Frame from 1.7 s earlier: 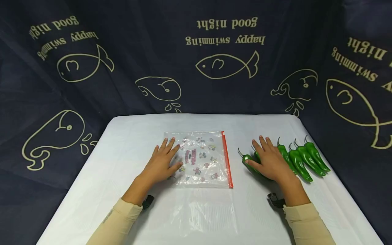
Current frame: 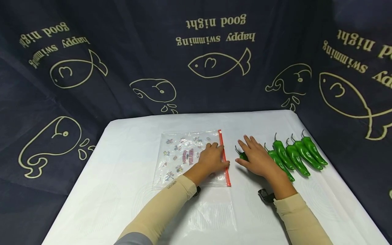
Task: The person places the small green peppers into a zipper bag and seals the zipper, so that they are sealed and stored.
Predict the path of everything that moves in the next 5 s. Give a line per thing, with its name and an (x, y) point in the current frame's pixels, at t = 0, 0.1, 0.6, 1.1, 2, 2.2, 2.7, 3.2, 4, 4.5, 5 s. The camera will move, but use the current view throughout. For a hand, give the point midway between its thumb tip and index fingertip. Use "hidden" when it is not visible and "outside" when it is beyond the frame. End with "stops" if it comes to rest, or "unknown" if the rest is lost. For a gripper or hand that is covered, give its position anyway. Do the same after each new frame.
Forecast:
clear zipper bag with red seal: (191, 159) (190, 159) (190, 158) (189, 158) (187, 157) (186, 158) (184, 156) (184, 156) stops
left hand: (227, 155) (226, 155) (223, 157) (220, 158) (216, 155) (215, 153) (206, 150) (201, 150) (198, 150) stops

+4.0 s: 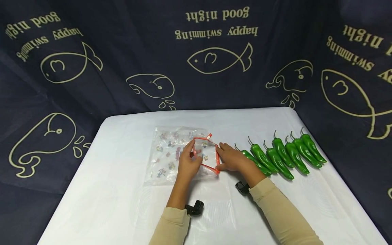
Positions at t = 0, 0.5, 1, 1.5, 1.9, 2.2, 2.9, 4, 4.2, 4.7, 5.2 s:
small green pepper: (255, 163) (255, 163) (255, 163) (255, 163) (255, 163) (255, 163) (242, 161) (225, 155) (221, 152) (211, 151) (203, 154)
right hand: (217, 158) (217, 159) (217, 159) (221, 153) (236, 151) (244, 153) (244, 157) (226, 149) (223, 147) (216, 143) (210, 145)

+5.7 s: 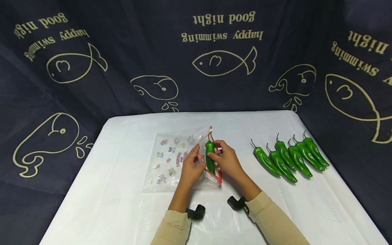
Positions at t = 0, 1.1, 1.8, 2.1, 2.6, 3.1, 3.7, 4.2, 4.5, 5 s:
small green pepper: (210, 157) (209, 161) (209, 160) (208, 159) (206, 159) (204, 165) (202, 168) stops
right hand: (211, 149) (211, 152) (212, 152) (212, 152) (211, 152) (208, 153) (216, 151) (243, 146) (255, 148) (259, 153)

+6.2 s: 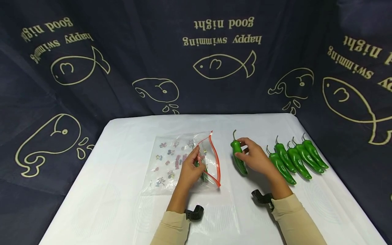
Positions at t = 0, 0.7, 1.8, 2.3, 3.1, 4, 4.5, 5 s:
small green pepper: (238, 157) (214, 156) (210, 161) (208, 161) (202, 168) stops
right hand: (237, 148) (216, 147) (212, 155) (211, 154) (209, 153) (255, 151) (272, 153) (277, 157)

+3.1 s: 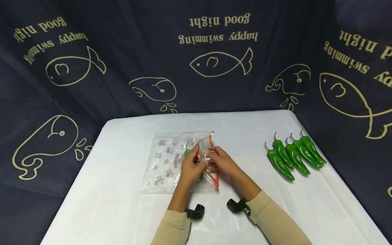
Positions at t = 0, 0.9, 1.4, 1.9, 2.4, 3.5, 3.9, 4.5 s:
small green pepper: (279, 165) (279, 165) (279, 165) (278, 165) (275, 162) (259, 160) (249, 156) (233, 153)
right hand: (208, 151) (253, 148) (270, 150) (275, 154) (273, 157) (258, 152) (248, 149) (234, 145)

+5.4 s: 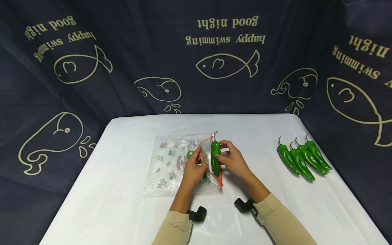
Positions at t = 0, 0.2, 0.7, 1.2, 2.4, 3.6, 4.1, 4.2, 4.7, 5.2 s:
small green pepper: (216, 159) (214, 160) (212, 162) (212, 162) (205, 169) stops
right hand: (217, 150) (215, 152) (213, 155) (212, 156) (212, 160) (220, 159) (222, 157) (223, 156) (229, 153) (244, 147)

